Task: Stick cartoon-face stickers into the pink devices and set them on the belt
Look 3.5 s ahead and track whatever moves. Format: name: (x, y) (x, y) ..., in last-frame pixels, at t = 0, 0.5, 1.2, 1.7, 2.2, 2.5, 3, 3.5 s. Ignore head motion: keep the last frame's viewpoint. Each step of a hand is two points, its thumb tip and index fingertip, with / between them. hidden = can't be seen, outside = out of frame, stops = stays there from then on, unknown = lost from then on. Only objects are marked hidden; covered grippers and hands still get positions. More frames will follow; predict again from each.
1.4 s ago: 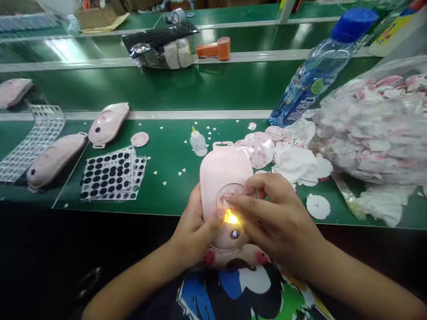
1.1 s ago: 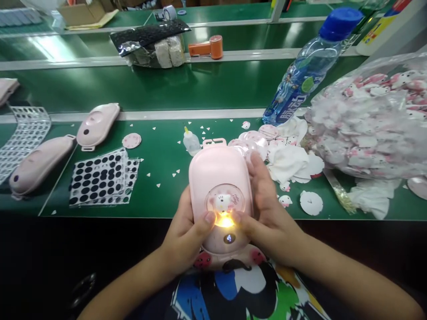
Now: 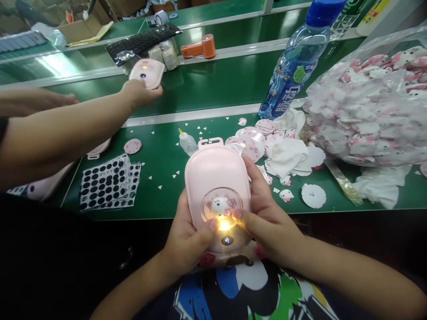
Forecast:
pink oval device with light: (218, 197) (217, 193) (184, 198) (197, 201) (203, 195) (203, 193) (199, 195) (203, 198)
white cartoon-face sticker: (220, 205) (215, 206) (180, 212) (197, 207) (206, 208) (208, 206) (200, 204) (204, 204)
left hand: (213, 218)/(201, 187) (219, 212)/(207, 185) (186, 214)/(183, 188) (188, 226)/(193, 186) (206, 228)/(198, 192) (211, 231)/(200, 190) (205, 212)/(200, 190) (200, 223)/(197, 189)
right hand: (232, 212)/(245, 159) (228, 219)/(251, 158) (217, 258)/(228, 175) (218, 222)/(217, 166) (221, 207)/(214, 177) (224, 204)/(215, 176) (218, 209)/(211, 177) (220, 207)/(216, 174)

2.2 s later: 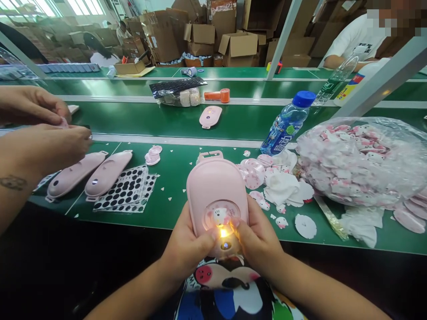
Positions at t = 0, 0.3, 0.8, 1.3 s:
left hand: (220, 228)/(216, 201) (225, 231)/(216, 200) (219, 217)/(215, 201) (216, 225)/(213, 199)

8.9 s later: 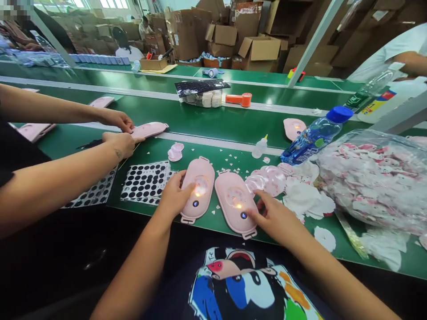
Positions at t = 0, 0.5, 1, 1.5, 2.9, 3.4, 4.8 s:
pink oval device with light: (236, 203) (239, 205) (214, 200) (232, 200) (232, 198) (238, 202) (240, 205)
pink oval device with light: (197, 188) (196, 172) (192, 174) stops
small glue bottle with yellow tip: (260, 148) (260, 148) (260, 148) (260, 148) (290, 224) (291, 231) (295, 237)
left hand: (193, 182)/(191, 172) (194, 171)/(193, 161) (211, 190)/(204, 174) (228, 203)/(215, 174) (227, 217)/(213, 178) (231, 231)/(217, 185) (232, 225)/(214, 180)
right hand: (248, 209)/(251, 191) (252, 207)/(242, 206) (251, 202)/(246, 192) (246, 203)/(252, 173) (294, 232)/(276, 209) (299, 240)/(277, 215) (298, 246)/(284, 224)

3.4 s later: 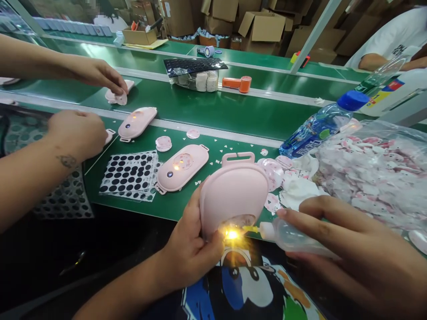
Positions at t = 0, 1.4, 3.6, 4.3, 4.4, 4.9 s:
pink oval device with light: (232, 201) (234, 205) hidden (235, 198) (236, 200) (244, 204)
small glue bottle with yellow tip: (291, 236) (296, 245) (246, 145) stops
white cartoon-face sticker: hidden hidden hidden (271, 206) (268, 206) (251, 204)
right hand: (299, 245)/(276, 218) (300, 257)/(284, 230) (385, 155)/(364, 145) (271, 212)/(268, 195) (268, 212)/(263, 195) (255, 215)/(248, 193)

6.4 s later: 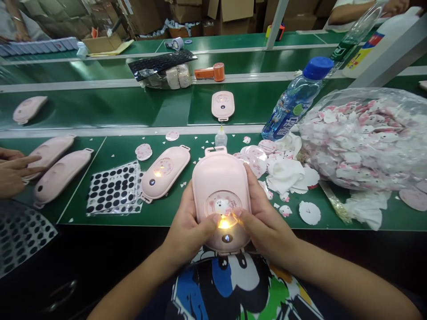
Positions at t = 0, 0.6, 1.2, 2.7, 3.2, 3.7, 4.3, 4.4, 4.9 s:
pink oval device with light: (222, 202) (224, 204) (225, 206) (201, 96) (215, 93) stops
pink oval device with light: (165, 172) (165, 172) (165, 172) (165, 172) (165, 172) (146, 152) (191, 194) (190, 196) (184, 196)
pile of round pink patterned discs: (255, 160) (255, 160) (255, 160) (255, 160) (255, 160) (255, 160) (241, 164) stops
left hand: (218, 212)/(203, 172) (217, 214)/(206, 174) (219, 219)/(209, 182) (199, 80)/(197, 82) (168, 121)/(161, 124) (154, 161)/(141, 151) (185, 189)/(183, 179) (185, 189)/(182, 180) (180, 191)/(176, 181)
right hand: (235, 207)/(245, 165) (237, 210)/(247, 166) (239, 215)/(250, 169) unknown

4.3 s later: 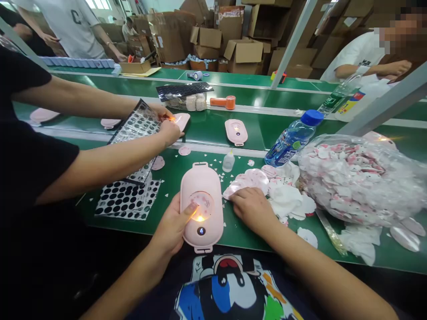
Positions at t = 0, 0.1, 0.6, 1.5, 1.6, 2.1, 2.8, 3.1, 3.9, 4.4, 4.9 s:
pink oval device with light: (202, 206) (200, 208) (193, 207) (192, 208) (193, 209) (193, 208) (180, 201) (181, 201) (183, 201) stops
pile of round pink patterned discs: (247, 184) (247, 184) (248, 187) (246, 186) (251, 183) (261, 182) (248, 186) (252, 187) (258, 178) stops
left hand: (198, 200)/(193, 191) (197, 201)/(192, 192) (192, 202)/(186, 193) (190, 208)/(186, 195) (189, 209)/(185, 195) (189, 211)/(186, 196) (175, 199)/(170, 193) (177, 197)/(172, 191) (183, 201)/(175, 194) stops
right hand: (234, 202)/(230, 201) (234, 202)/(230, 202) (239, 208)/(233, 208) (230, 205)/(225, 188) (236, 198)/(231, 184) (250, 184)/(243, 179) (221, 236)/(215, 211) (238, 226)/(230, 214) (244, 189)/(241, 179) (247, 182)/(248, 172) (251, 178)/(252, 171)

